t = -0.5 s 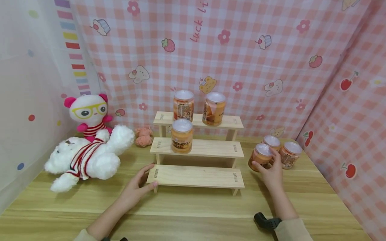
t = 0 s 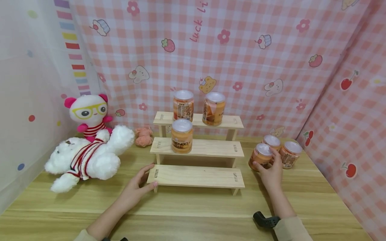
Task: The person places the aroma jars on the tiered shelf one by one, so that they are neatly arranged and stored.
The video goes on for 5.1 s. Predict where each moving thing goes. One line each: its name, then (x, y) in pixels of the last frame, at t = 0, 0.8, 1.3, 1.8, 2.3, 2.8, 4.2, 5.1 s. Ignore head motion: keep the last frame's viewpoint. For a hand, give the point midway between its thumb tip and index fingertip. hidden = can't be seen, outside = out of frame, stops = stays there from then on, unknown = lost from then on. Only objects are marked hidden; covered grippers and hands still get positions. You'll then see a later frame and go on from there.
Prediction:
orange aroma jar with silver lid: (260, 157) (261, 155) (264, 150) (262, 145) (253, 142) (234, 139) (212, 137) (212, 137)
right hand: (258, 153) (259, 151) (262, 145) (261, 141) (252, 138) (233, 135) (211, 131) (214, 133)

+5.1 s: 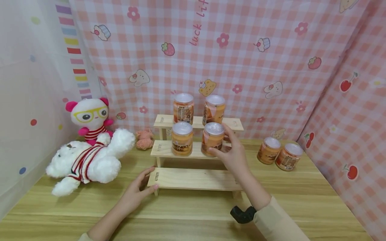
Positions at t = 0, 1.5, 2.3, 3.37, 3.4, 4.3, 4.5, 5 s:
orange aroma jar with silver lid: (289, 157) (289, 157) (289, 157) (290, 157) (289, 157) (291, 162) (290, 163) (279, 162)
right hand: (214, 135) (275, 150) (286, 149) (285, 150) (286, 150) (289, 156) (288, 156) (278, 159)

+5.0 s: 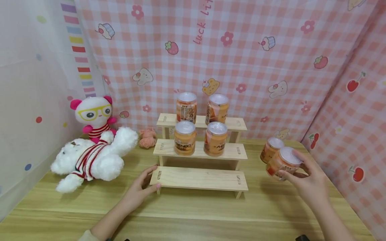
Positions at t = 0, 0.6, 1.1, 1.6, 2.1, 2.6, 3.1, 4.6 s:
orange aroma jar with silver lid: (283, 163) (255, 167) (227, 170) (203, 172) (188, 170) (184, 169) stops
right hand: (281, 160) (255, 163) (225, 167) (201, 168) (187, 166) (182, 164) (181, 164) (229, 163)

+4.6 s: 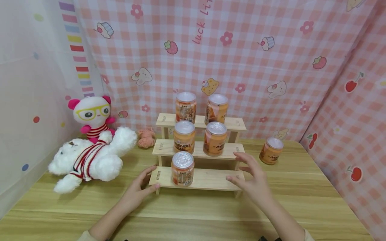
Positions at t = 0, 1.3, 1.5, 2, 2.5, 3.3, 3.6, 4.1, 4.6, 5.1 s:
orange aroma jar with silver lid: (271, 151) (271, 151) (271, 151) (271, 151) (271, 151) (271, 154) (273, 155) (275, 159) (271, 161) (259, 163)
right hand: (228, 163) (270, 147) (269, 146) (269, 144) (267, 144) (268, 146) (269, 148) (272, 153) (269, 156) (256, 157)

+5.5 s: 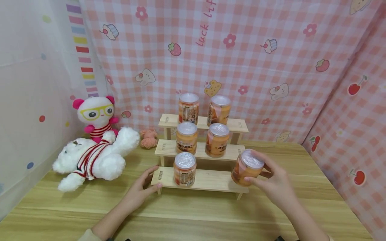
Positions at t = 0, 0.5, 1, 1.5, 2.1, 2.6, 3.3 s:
orange aroma jar with silver lid: (247, 167) (231, 169) (220, 170) (217, 171) stops
right hand: (244, 163) (228, 165) (217, 166) (214, 167) (214, 167) (213, 167) (216, 165)

